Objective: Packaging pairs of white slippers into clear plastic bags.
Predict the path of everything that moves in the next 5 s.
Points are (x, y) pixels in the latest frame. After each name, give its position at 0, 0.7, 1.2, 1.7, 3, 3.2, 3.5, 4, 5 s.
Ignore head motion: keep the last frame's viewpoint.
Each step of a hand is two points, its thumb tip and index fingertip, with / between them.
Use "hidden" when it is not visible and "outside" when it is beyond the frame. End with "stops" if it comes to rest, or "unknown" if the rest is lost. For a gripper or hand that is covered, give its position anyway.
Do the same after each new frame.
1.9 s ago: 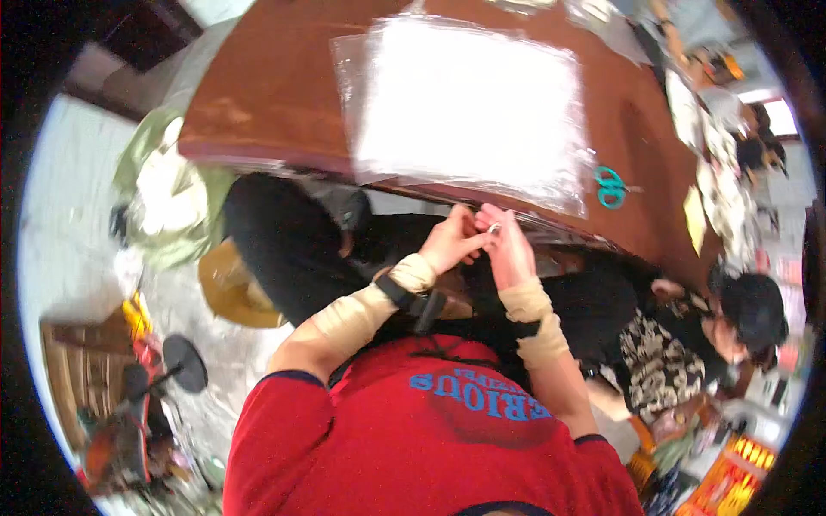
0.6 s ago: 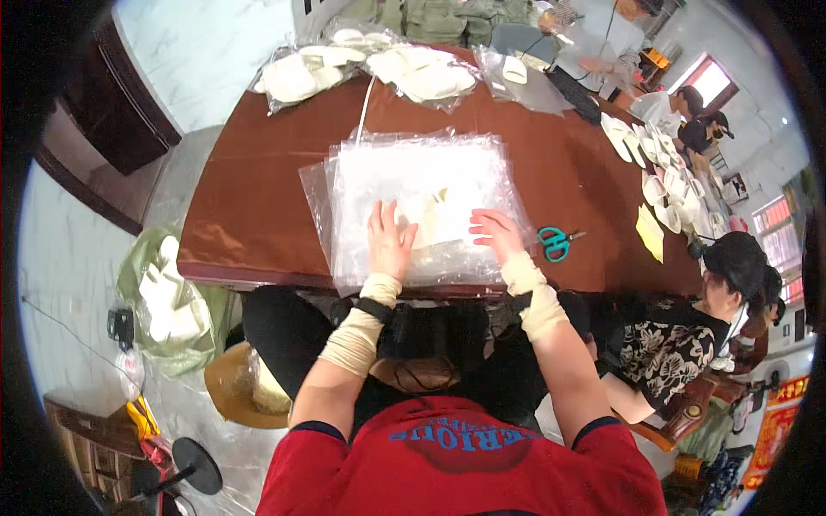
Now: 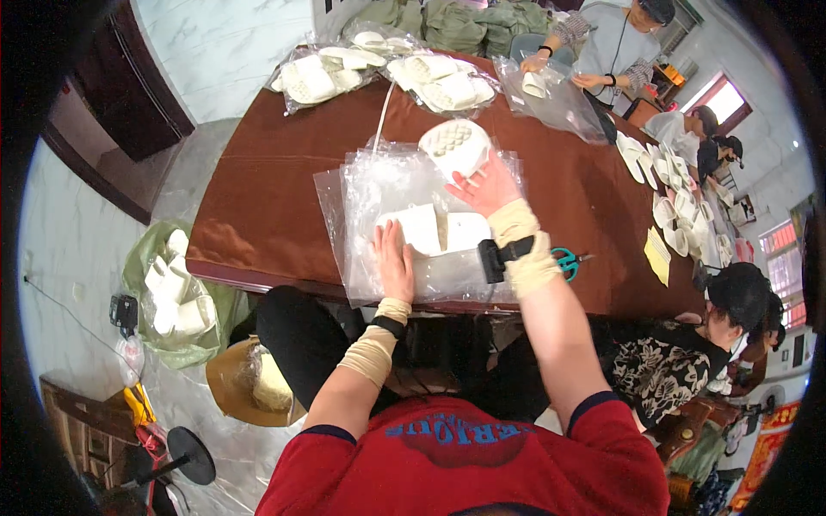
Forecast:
white slipper: (456, 148) (488, 185) (490, 184) (479, 180) (490, 176) (567, 150) (588, 166) stops
white slipper: (432, 231) (479, 234) (482, 233) (478, 224) (510, 223) (567, 191) (578, 199) stops
clear plastic bag: (443, 84) (443, 84) (443, 84) (443, 84) (443, 84) (443, 84) (443, 84) (443, 84) (502, 100)
left hand: (411, 245)/(398, 223) (412, 251)/(410, 231) (413, 251)/(413, 233) (417, 249)/(416, 232) (395, 237)/(385, 218) unknown
right hand: (492, 151)/(470, 156) (502, 177)/(493, 188) (507, 197)/(504, 195) (486, 198)/(484, 191) (508, 195)/(513, 186) (553, 175)/(570, 156) (461, 240)/(462, 212) (458, 246)/(462, 218) (448, 247)/(455, 220)

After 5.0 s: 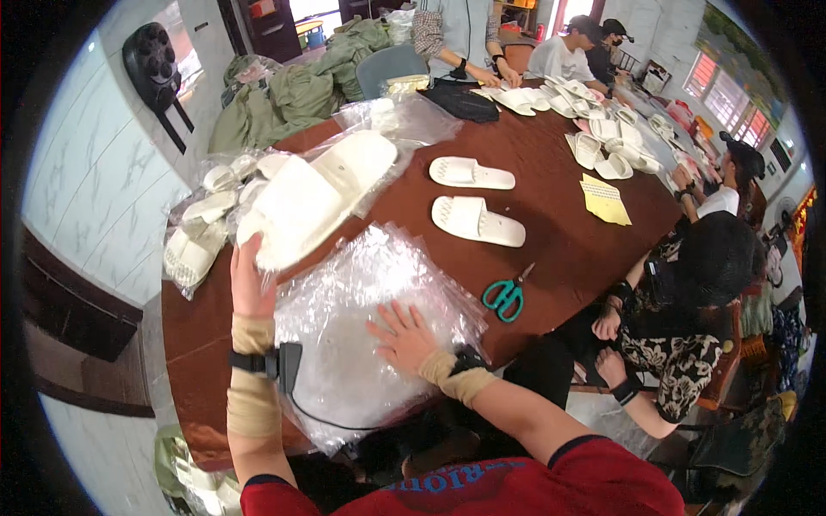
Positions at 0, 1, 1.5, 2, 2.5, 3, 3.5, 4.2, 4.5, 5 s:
white slipper: hidden (345, 310) (348, 314) (348, 314) (348, 314) (348, 314) (352, 309) (485, 180) (333, 247) (368, 312)
white slipper: (320, 196) (376, 356) (379, 361) (379, 361) (379, 361) (379, 361) (381, 353) (491, 228) (347, 326) (390, 367)
clear plastic bag: (325, 191) (363, 345) (359, 350) (355, 356) (369, 343) (339, 364) (331, 366) (328, 391) (326, 403) (326, 403)
left hand: (255, 239)/(260, 223) (314, 362)/(302, 358) unknown
right hand: (381, 350)/(370, 322) (384, 349)/(378, 332) (396, 327)/(392, 311) (445, 277)/(445, 280) (416, 302)/(424, 286) (398, 291)/(402, 277) (378, 331)/(358, 321) (511, 208)/(512, 202) (392, 287)/(371, 273) (443, 274)/(442, 266)

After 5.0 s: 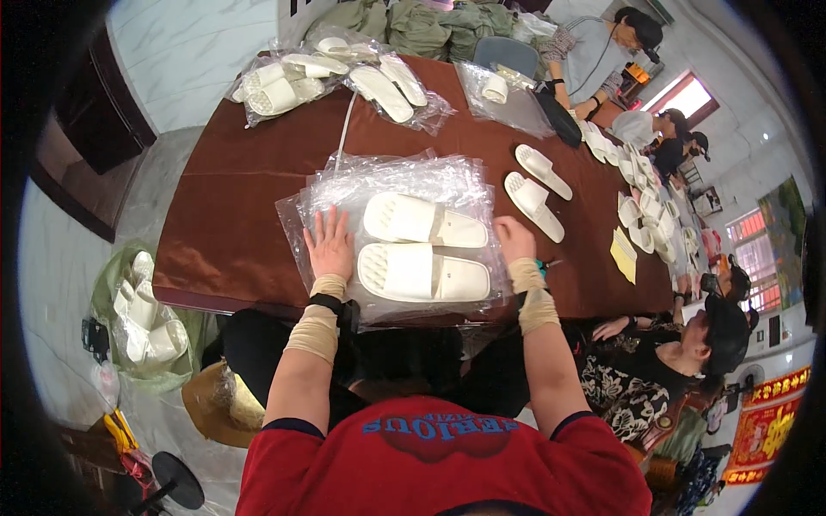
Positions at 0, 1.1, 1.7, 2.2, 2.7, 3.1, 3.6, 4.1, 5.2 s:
teal-handled scissors: (542, 268) (517, 265) (454, 283) (485, 258) (509, 273) (509, 273) (509, 273) (522, 275) (482, 225)
left hand: (348, 236)/(342, 213) (420, 271)/(419, 266) (425, 267)/(425, 263) (431, 283)/(435, 279) (360, 248)/(358, 245) (370, 237)/(362, 234) (338, 231)/(338, 232) (352, 249)/(355, 252) (355, 250)/(357, 250)
right hand: (495, 230)/(496, 225) (508, 262)/(518, 255) (452, 285)/(459, 258) (480, 263)/(492, 245) (462, 263)/(462, 246) (414, 282)/(418, 251) (414, 279)/(417, 249) (489, 259)/(497, 252) (480, 235)/(490, 200)

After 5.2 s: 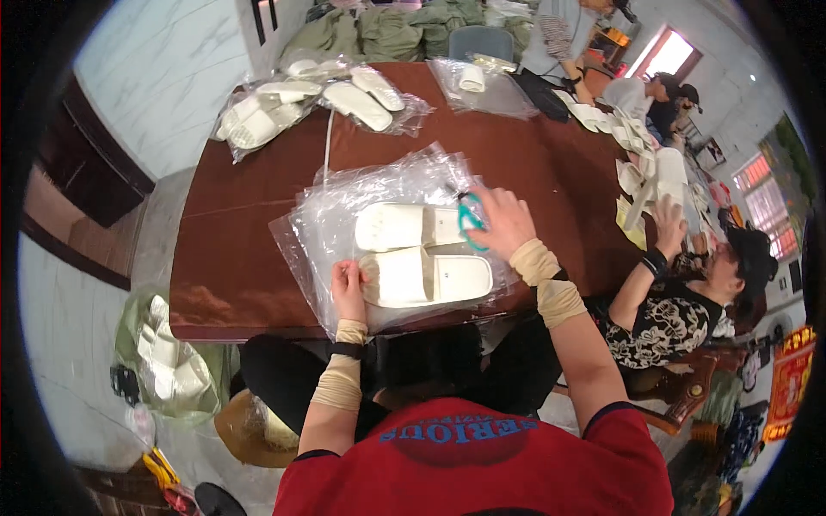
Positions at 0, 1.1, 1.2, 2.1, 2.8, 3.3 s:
white slipper: (425, 277) (425, 277) (425, 277) (405, 274) (443, 225) (432, 223)
teal-handled scissors: (469, 217) (499, 244) (496, 245) (516, 241) stops
left hand: (354, 265)/(356, 265) (187, 323)/(191, 310) (176, 339)/(177, 327) (300, 264)/(297, 243) (368, 246)/(351, 231) (369, 245)/(351, 230)
right hand: (472, 228)/(475, 191) (498, 250)/(508, 233) (496, 251)/(505, 236) (418, 271)/(414, 261) (463, 248)/(461, 246) (457, 245)/(458, 246)

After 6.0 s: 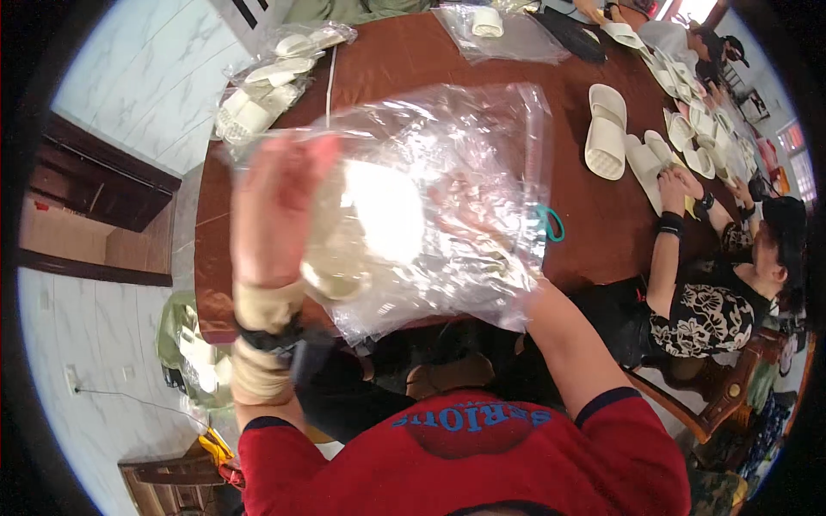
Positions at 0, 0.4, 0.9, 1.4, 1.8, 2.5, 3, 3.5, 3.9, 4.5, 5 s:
white slipper: (394, 200) (423, 232) (422, 222) (420, 224) (420, 224) (404, 232) (407, 192) (398, 224) (490, 167) (443, 206) (401, 215)
white slipper: (355, 258) (420, 282) (432, 267) (428, 270) (428, 270) (419, 278) (415, 235) (408, 266) (499, 214) (447, 250) (435, 260)
clear plastic bag: (413, 206) (446, 251) (447, 235) (458, 242) (451, 240) (441, 249) (425, 226) (412, 238) (424, 242) (419, 243) hidden
teal-handled scissors: (549, 223) (549, 223) (549, 223) (549, 223) (549, 223) (549, 223) (549, 223) (549, 223) (549, 223) (549, 223) (530, 213)
left hand: (285, 144)/(311, 133) (354, 240)/(346, 221) (370, 237)/(366, 224) (365, 240)/(358, 227) (366, 240)/(357, 227) (363, 244)/(354, 234) (343, 250)/(340, 237) (345, 241)/(332, 219) (366, 235)/(345, 215) (364, 236)/(342, 217) (351, 239)/(341, 222)
right hand: (450, 212)/(440, 185) (442, 227)/(439, 192) (487, 178)/(475, 171) (528, 202)/(517, 204) (477, 222)/(489, 213) (463, 239)/(464, 226) (450, 198)/(457, 189) (427, 216)/(427, 195) (550, 168)/(554, 157) (491, 198)/(499, 183) (533, 203)/(539, 189)

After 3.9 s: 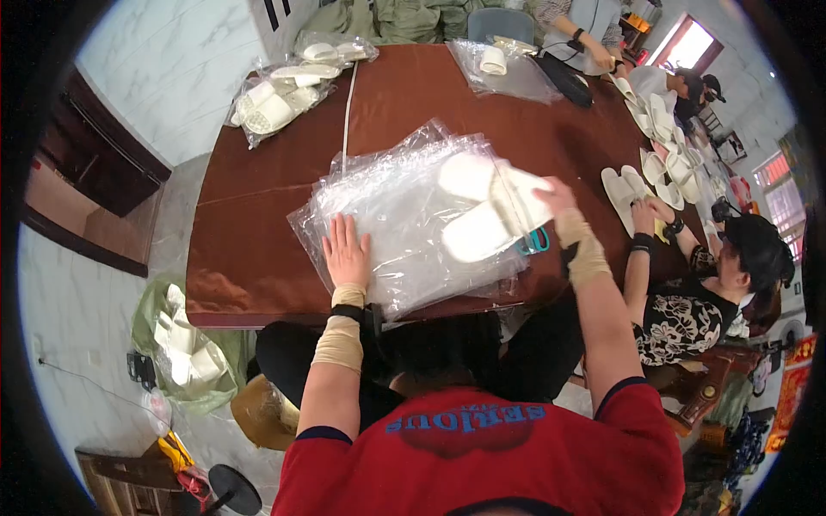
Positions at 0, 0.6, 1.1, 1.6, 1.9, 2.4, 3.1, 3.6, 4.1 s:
white slipper: (494, 181) (454, 207) (424, 206) stops
white slipper: (497, 223) (451, 249) (445, 251) (445, 251) (445, 251) (445, 251) (445, 251) (431, 248) (520, 281)
teal-handled scissors: (536, 239) (536, 239) (521, 226) (545, 223) (519, 203) (426, 209) (534, 225) (539, 219) (539, 219)
left hand: (373, 233)/(356, 213) (371, 233)/(352, 214) (360, 234)/(352, 217) (394, 229)/(386, 216) (389, 229)/(385, 229) (387, 219)/(382, 218) (212, 397)/(214, 398) (300, 264)/(291, 248) (397, 224)/(389, 198)
right hand: (540, 191)/(544, 182) (488, 213)/(495, 201) (522, 222)/(528, 209) (532, 222)/(540, 214) (508, 206)/(515, 187) (434, 217)/(433, 197) (523, 196)/(523, 185) (422, 241)/(434, 225) (518, 285)/(512, 268)

